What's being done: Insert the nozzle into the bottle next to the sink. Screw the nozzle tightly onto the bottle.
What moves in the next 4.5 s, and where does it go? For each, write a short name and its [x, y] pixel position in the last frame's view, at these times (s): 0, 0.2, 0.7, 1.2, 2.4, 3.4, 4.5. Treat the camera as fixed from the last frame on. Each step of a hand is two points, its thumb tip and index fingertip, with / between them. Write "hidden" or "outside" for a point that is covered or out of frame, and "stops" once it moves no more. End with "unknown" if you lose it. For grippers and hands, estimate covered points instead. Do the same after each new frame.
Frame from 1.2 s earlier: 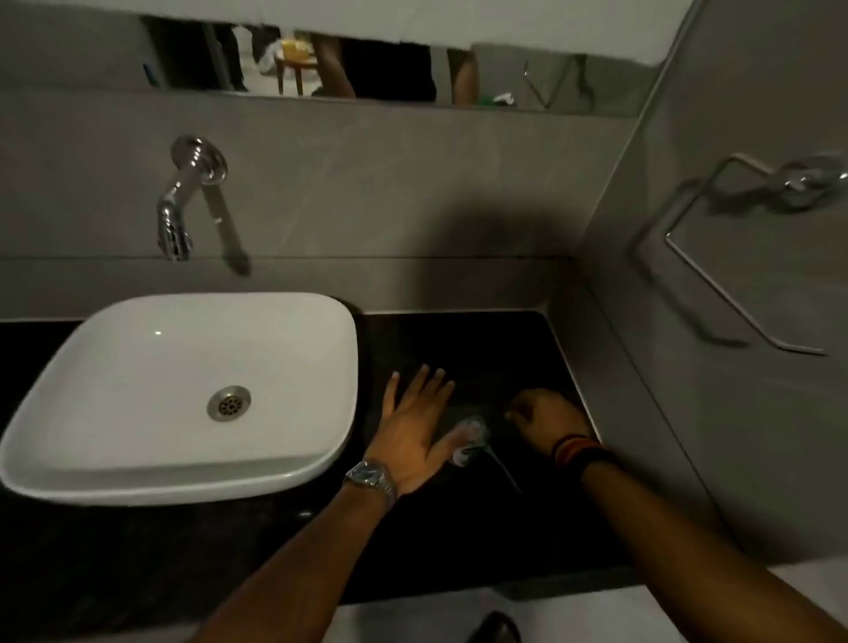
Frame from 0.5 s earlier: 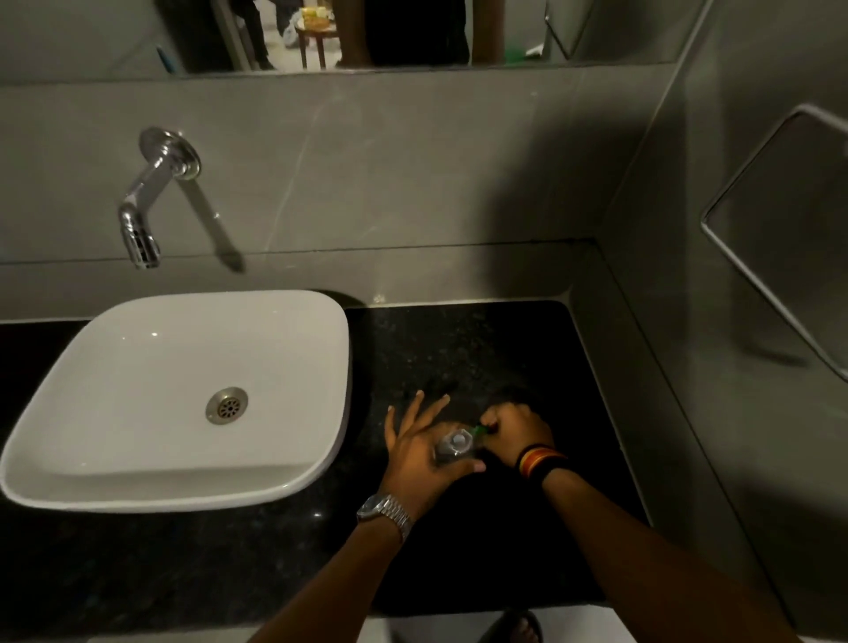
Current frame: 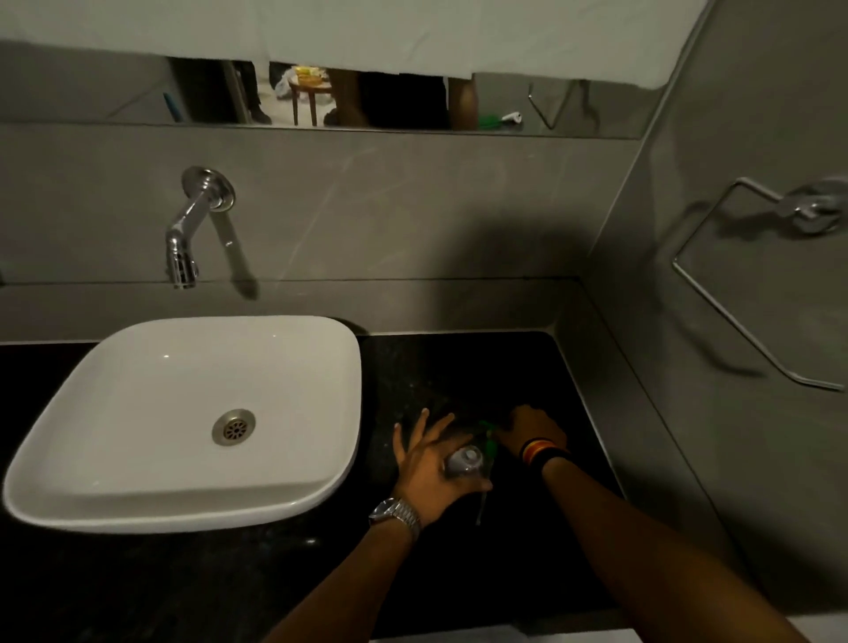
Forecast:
green pump nozzle with clear tube: [489, 455] [483, 440] [541, 390] [491, 422] [477, 445] [473, 452] [471, 442]
right hand: [484, 433]/[503, 428] [477, 439]/[496, 432] [540, 385]/[543, 389] [487, 421]/[493, 416] [458, 472]/[470, 441] [474, 466]/[470, 436] [464, 462]/[471, 447]

